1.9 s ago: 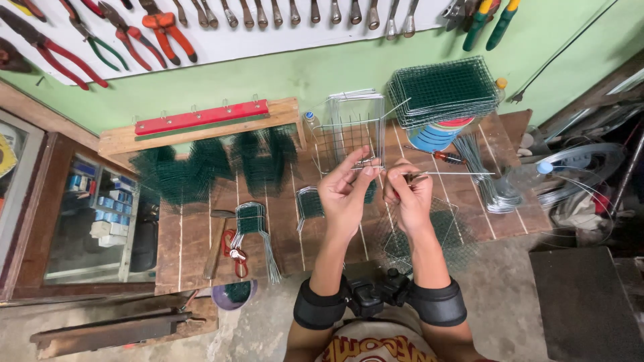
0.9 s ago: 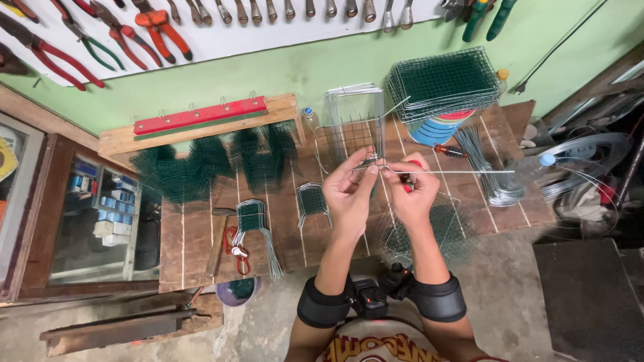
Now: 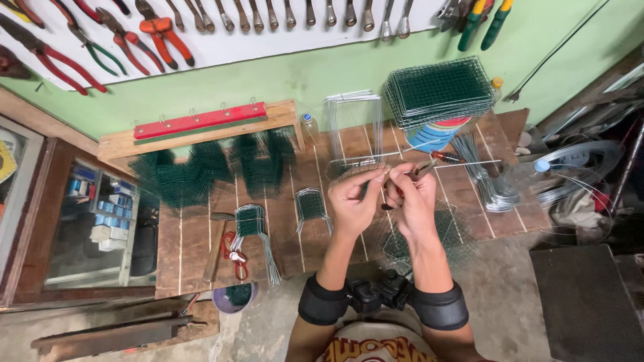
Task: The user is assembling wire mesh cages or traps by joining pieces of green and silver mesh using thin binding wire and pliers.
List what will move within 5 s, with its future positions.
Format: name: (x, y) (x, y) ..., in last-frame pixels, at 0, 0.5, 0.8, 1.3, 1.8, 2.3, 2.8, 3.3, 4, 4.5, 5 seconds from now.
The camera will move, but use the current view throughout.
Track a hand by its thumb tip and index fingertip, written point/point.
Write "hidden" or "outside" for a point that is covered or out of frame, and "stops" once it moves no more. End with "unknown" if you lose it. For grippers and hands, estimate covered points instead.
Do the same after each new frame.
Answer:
small wire mesh panel with bent silver wire frame: (362, 167) (349, 154) (341, 156) (344, 154) (346, 161) (362, 181) (360, 148) (359, 149) (355, 152) (344, 164) (352, 149)
small red-handled pliers: (409, 181) (388, 188) (381, 187) (380, 190) (380, 194) (389, 200) (410, 176) (412, 173) (401, 180) (387, 187) (409, 173)
left hand: (379, 178)/(380, 169) (362, 170)/(359, 156) (358, 169)/(353, 157) (362, 170)/(358, 156) (365, 171)/(363, 160) (365, 175)/(374, 167) (366, 174)/(361, 154) (373, 179)/(371, 157) (370, 176)/(364, 160) (361, 175)/(358, 165) (365, 176)/(359, 152)
right hand: (396, 173)/(396, 176) (372, 189)/(370, 186) (378, 179)/(370, 185) (378, 178)/(374, 193) (381, 177)/(378, 197) (388, 179)/(385, 200) (382, 178)/(393, 166) (386, 180)/(397, 167) (379, 176)/(386, 174) (375, 178)/(382, 192) (374, 183)/(385, 160)

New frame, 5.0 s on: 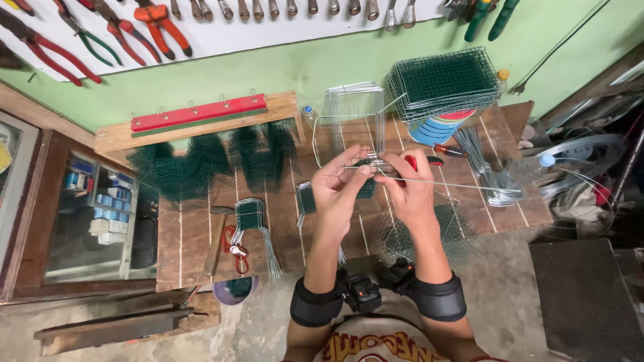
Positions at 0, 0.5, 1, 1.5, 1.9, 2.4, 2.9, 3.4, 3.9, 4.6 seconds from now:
small wire mesh panel with bent silver wire frame: (350, 142) (356, 145) (354, 145) (352, 145) (357, 144) (353, 140) (364, 154) (372, 153) (363, 143) (362, 143)
small red-handled pliers: (409, 166) (408, 171) (409, 172) (404, 174) (400, 178) (391, 183) (410, 181) (417, 184) (415, 177) (410, 180)
left hand: (364, 169)/(357, 145) (369, 176)/(367, 151) (370, 176)/(370, 151) (373, 174)/(368, 151) (374, 172)/(369, 153) (367, 167)/(356, 146) (375, 174)/(367, 157) (382, 176)/(377, 158) (373, 180)/(369, 148) (374, 178)/(364, 148)
right hand: (372, 176)/(384, 153) (382, 187)/(392, 165) (377, 187)/(391, 166) (380, 177)/(394, 176) (380, 173)/(388, 180) (372, 182)/(375, 174) (389, 171)/(388, 168) (396, 173)/(396, 176) (403, 163)/(403, 167) (396, 166)/(391, 162)

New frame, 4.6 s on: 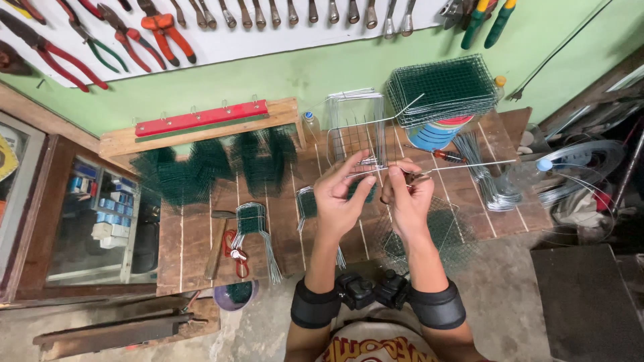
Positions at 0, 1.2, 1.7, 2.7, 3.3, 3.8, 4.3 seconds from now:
small wire mesh panel with bent silver wire frame: (361, 146) (343, 141) (345, 149) (357, 173) (352, 151) stops
small red-handled pliers: (409, 183) (375, 183) (372, 183) (377, 192) (398, 176) (401, 175) (385, 179)
left hand: (373, 181)/(364, 151) (353, 170)/(348, 149) (355, 171)/(350, 155) (362, 172)/(369, 165) (360, 178)/(357, 155) (372, 184)/(370, 160) (370, 175)/(366, 157)
right hand: (394, 168)/(389, 165) (369, 180)/(367, 182) (368, 176)/(361, 177) (376, 177)/(375, 199) (370, 182)/(381, 167) (373, 183)/(386, 170) (376, 173)/(375, 176)

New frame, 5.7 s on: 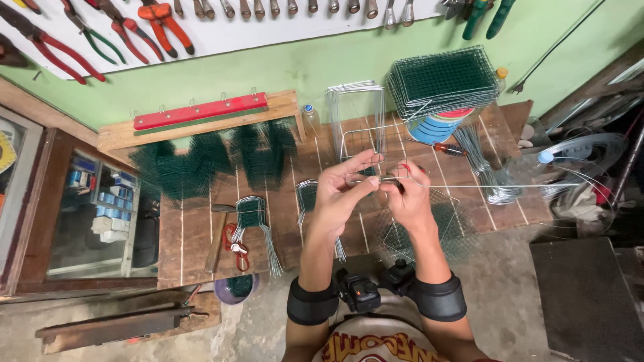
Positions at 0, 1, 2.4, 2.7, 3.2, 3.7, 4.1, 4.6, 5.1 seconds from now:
small wire mesh panel with bent silver wire frame: (368, 153) (360, 148) (371, 131) (373, 128) (370, 127) (364, 125) (364, 123) (359, 129) (360, 131)
small red-handled pliers: (401, 177) (410, 171) (420, 146) (431, 136) (413, 149) (405, 148) (406, 143) (395, 151) (398, 153)
left hand: (375, 182)/(373, 151) (375, 171)/(359, 138) (360, 152)/(291, 144) (375, 161)/(366, 139) (374, 162)/(362, 131) (368, 160)/(356, 135) (359, 152)/(348, 130) (350, 142)/(341, 129) (353, 134)/(349, 123)
right hand: (379, 181)/(390, 179) (394, 163)/(394, 164) (402, 146)/(402, 153) (411, 132)/(414, 138) (391, 145)/(391, 149) (383, 143)/(382, 148) (385, 138)/(400, 152) (370, 151)/(376, 154) (377, 151)/(377, 154)

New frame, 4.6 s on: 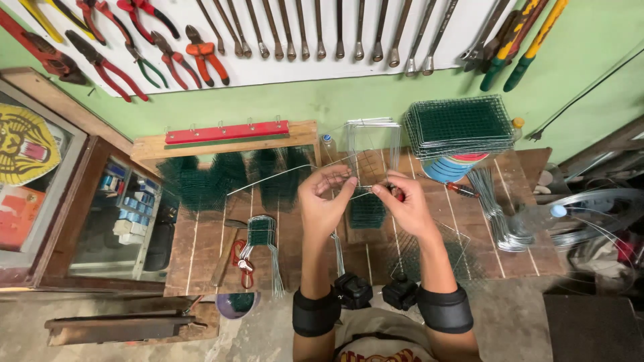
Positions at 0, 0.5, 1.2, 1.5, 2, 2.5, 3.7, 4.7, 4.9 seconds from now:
small wire mesh panel with bent silver wire frame: (364, 169) (366, 170) (366, 174) (367, 178) (367, 178) (368, 176) (366, 174) (369, 185) (369, 185)
small red-handled pliers: (399, 193) (402, 195) (409, 201) (406, 202) (410, 202) (410, 200) (405, 202) (400, 203) (399, 203)
left hand: (354, 181)/(346, 168) (359, 173)/(355, 162) (366, 177)/(361, 167) (367, 180)/(360, 173) (368, 180)/(354, 181) (369, 185)/(355, 175) (369, 184)/(361, 173) (380, 189)/(375, 177) (380, 189)/(376, 177)
right hand: (374, 190)/(380, 194) (381, 191)/(381, 193) (389, 194)/(391, 197) (387, 197)/(389, 200) (391, 195)/(392, 201) (390, 193)/(391, 201) (396, 202)/(401, 196) (389, 196)/(399, 200) (389, 195)/(399, 203)

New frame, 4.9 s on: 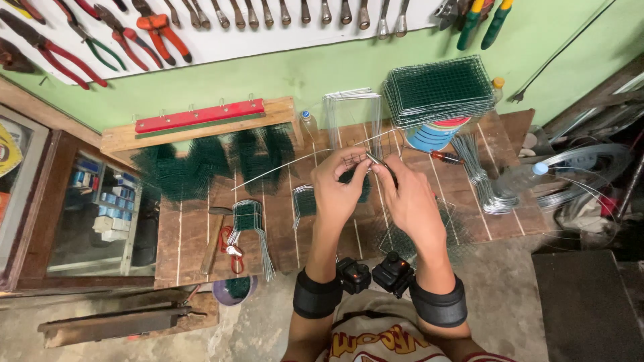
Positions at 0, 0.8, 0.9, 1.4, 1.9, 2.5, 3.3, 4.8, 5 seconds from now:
small wire mesh panel with bent silver wire frame: (355, 156) (358, 151) (358, 151) (333, 147) (341, 149) (343, 147) (352, 147) (360, 137) (362, 133)
small red-handled pliers: (387, 172) (390, 171) (390, 171) (408, 170) (415, 164) (421, 163) (408, 168) (403, 162) (409, 164)
left hand: (367, 159)/(363, 148) (369, 160)/(363, 143) (369, 161)/(363, 143) (332, 155)/(318, 134) (342, 158)/(325, 133) (344, 158)/(328, 136) (353, 170)/(338, 129) (357, 162)/(348, 146) (361, 165)/(360, 143)
right hand: (376, 165)/(388, 172) (379, 165)/(386, 170) (381, 165)/(387, 173) (397, 165)/(406, 169) (386, 166)/(405, 145) (403, 154)/(411, 157) (385, 163)/(406, 175) (386, 156)/(397, 176) (390, 154)/(400, 172)

